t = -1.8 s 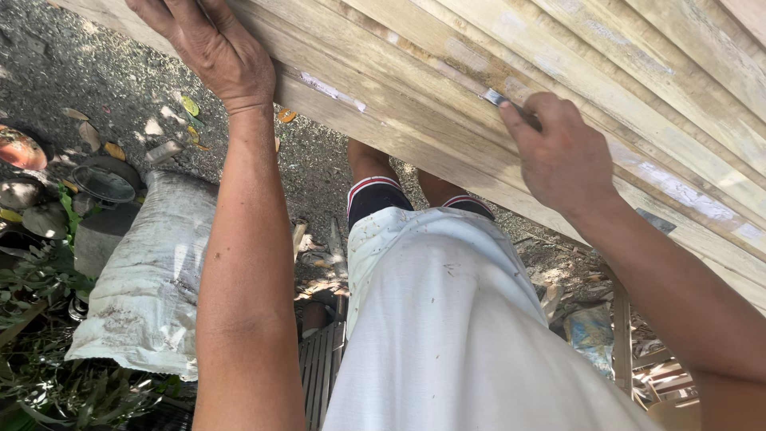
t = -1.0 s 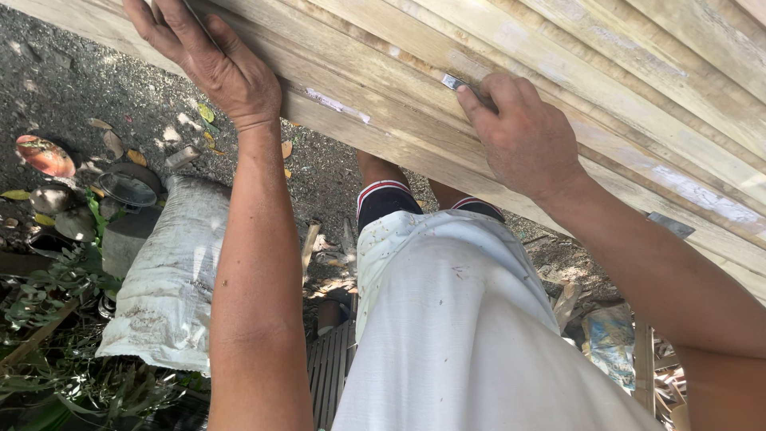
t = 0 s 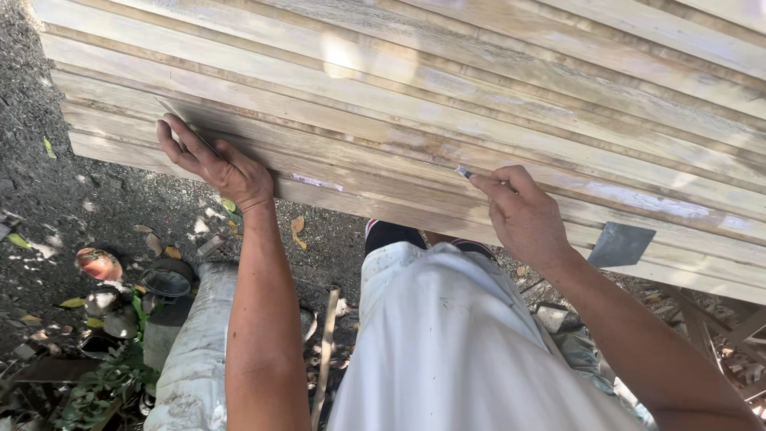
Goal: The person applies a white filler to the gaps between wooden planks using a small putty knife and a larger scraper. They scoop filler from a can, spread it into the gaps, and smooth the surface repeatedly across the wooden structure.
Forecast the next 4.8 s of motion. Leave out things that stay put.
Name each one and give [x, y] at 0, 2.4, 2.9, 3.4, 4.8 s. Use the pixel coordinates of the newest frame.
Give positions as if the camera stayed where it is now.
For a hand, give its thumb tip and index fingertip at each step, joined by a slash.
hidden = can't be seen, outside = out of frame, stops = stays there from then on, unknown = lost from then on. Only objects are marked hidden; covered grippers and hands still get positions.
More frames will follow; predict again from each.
small narrow putty knife: [474, 177] [424, 90] [418, 84] [422, 94] outside
wide dark metal scraper blade: [188, 126] hidden hidden [311, 3] outside
right hand: [493, 203]/[475, 182] [435, 105]/[419, 90] [430, 105]/[413, 88] [440, 113]/[419, 94] outside

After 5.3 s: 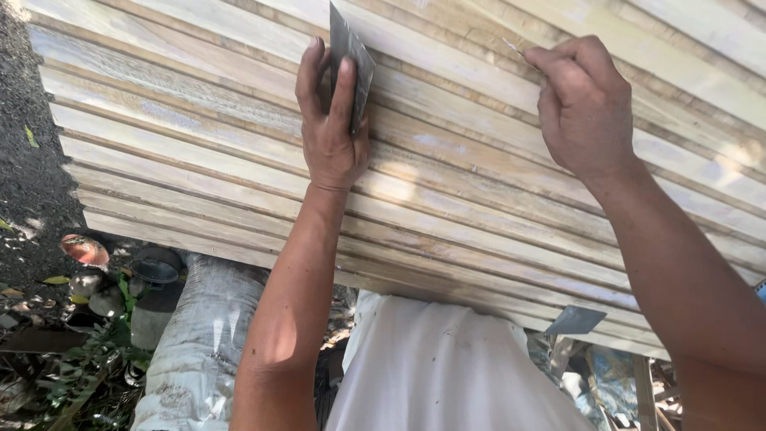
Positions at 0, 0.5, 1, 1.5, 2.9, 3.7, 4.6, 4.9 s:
small narrow putty knife: [527, 57] [482, 67] [527, 95] [516, 67] [536, 37] [547, 29] [541, 23] [532, 16]
wide dark metal scraper blade: [351, 62] [355, 60] [349, 72] stops
right hand: [547, 83]/[529, 64] [505, 89]/[491, 58] [545, 129]/[541, 89] [535, 88]/[514, 72] [556, 56]/[539, 39] [562, 56]/[542, 40] [557, 52]/[537, 31] [556, 46]/[533, 21]

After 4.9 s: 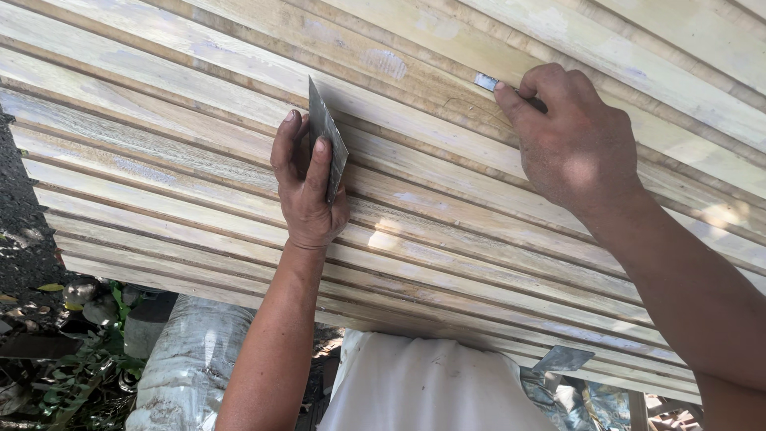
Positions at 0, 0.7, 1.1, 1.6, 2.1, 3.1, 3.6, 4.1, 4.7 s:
small narrow putty knife: [500, 89] [528, 50] [538, 58] [546, 53] [534, 37] [535, 46] [542, 50] [544, 6] outside
wide dark metal scraper blade: [327, 132] [324, 139] [327, 140] [326, 139] [326, 140] [321, 138] [322, 140] [316, 150] [321, 150]
left hand: [328, 166]/[328, 139] [324, 172]/[323, 142] [328, 171]/[324, 145] [327, 170]/[324, 143] [327, 172]/[323, 143] [323, 169]/[319, 140] [322, 173]/[320, 144] [318, 179]/[315, 153] [324, 178]/[316, 153]
right hand: [523, 117]/[501, 93] [544, 72]/[526, 52] [561, 80]/[535, 60] [575, 87]/[551, 59] [545, 55]/[538, 44] [553, 77]/[536, 53] [566, 80]/[542, 59] [564, 24]/[546, 16] [579, 22]/[556, 11]

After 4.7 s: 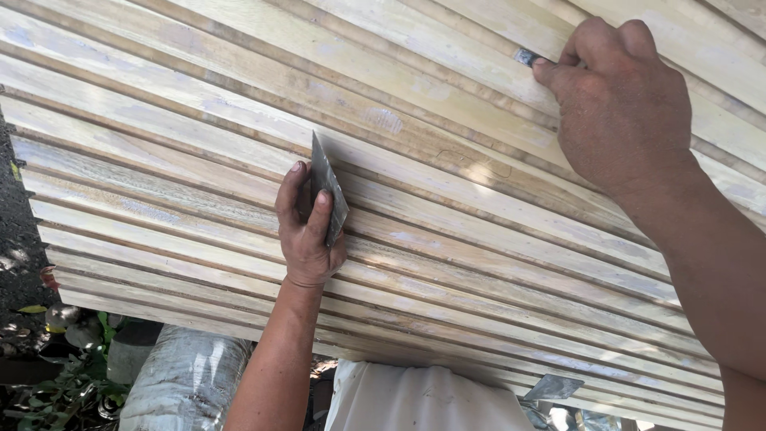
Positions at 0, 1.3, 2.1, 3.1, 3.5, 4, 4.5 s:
small narrow putty knife: [539, 62] [655, 165] outside outside outside outside outside
wide dark metal scraper blade: [329, 186] [326, 189] [535, 420] outside outside outside outside
left hand: [329, 210]/[327, 190] [325, 220]/[324, 197] [538, 399]/[539, 385] [535, 419]/[538, 404] outside/[526, 426] outside/[534, 426] outside/[543, 428]
right hand: [564, 85]/[544, 75] [661, 202]/[644, 181] outside outside outside outside outside

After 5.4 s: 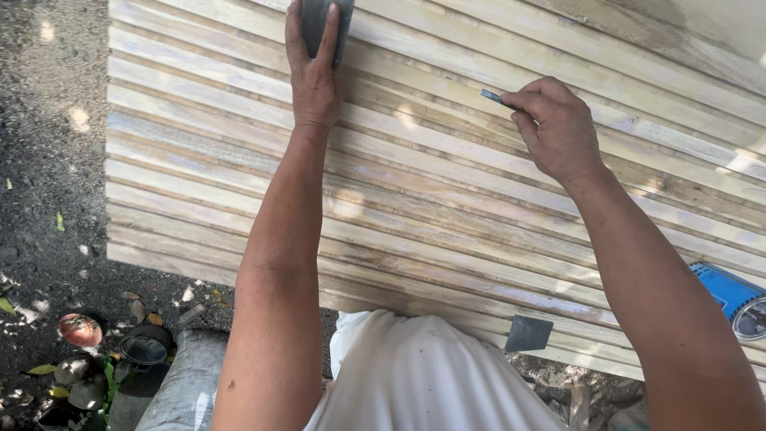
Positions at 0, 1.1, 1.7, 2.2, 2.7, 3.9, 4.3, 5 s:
small narrow putty knife: [499, 98] outside [419, 7] [418, 2] [405, 0] [509, 385] outside outside
wide dark metal scraper blade: [327, 24] [301, 22] [296, 20] [299, 18] [298, 21] [372, 125] [531, 389] outside
left hand: [324, 63]/[332, 8] [304, 62]/[312, 8] [299, 54]/[307, 2] [302, 56]/[311, 5] [301, 61]/[309, 7] [358, 137]/[358, 119] [547, 373]/[544, 366] outside
right hand: [518, 113]/[506, 99] [434, 13]/[422, 6] [435, 17]/[422, 11] [431, 11]/[420, 4] [414, 7]/[413, 4] [508, 400]/[513, 382] outside outside

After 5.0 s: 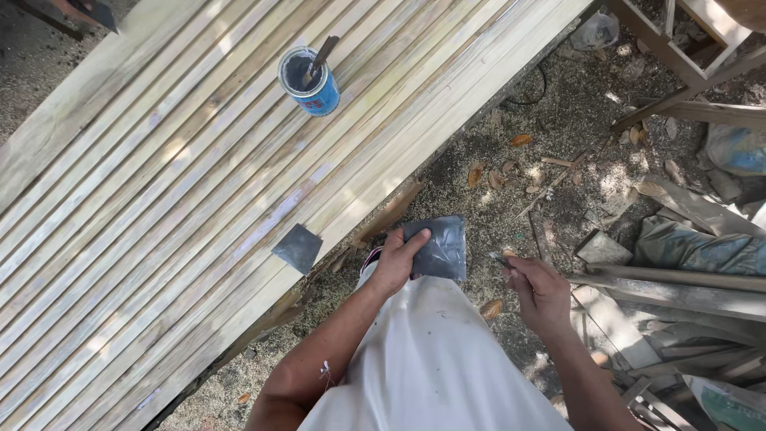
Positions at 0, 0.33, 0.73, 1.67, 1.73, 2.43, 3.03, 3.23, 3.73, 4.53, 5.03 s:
small narrow putty knife: [504, 260] [527, 163] [538, 98] [504, 10] [506, 8] [502, 4] [502, 19] [499, 23] [501, 19] [511, 6] [501, 23]
wide dark metal scraper blade: [436, 248] [490, 165] [468, 73] [438, 69] [442, 71] [452, 74] [454, 77] [456, 74] [456, 74] [452, 77] [450, 78]
left hand: [424, 233]/[432, 233] [482, 149]/[488, 152] [460, 53]/[466, 50] [421, 69]/[419, 71] [426, 70]/[423, 72] [438, 76]/[435, 80] [441, 80]/[439, 84] [443, 77]/[441, 82] [442, 78]/[440, 81] [439, 80]/[437, 85] [437, 83]/[442, 82]
right hand: [511, 270]/[504, 259] [536, 170]/[533, 159] [545, 102]/[541, 94] [517, 10]/[508, 6] [520, 5]/[511, 2] outside [519, 12]/[507, 16] [516, 14]/[504, 21] [517, 10]/[507, 19] outside/[515, 2] [513, 14]/[502, 20]

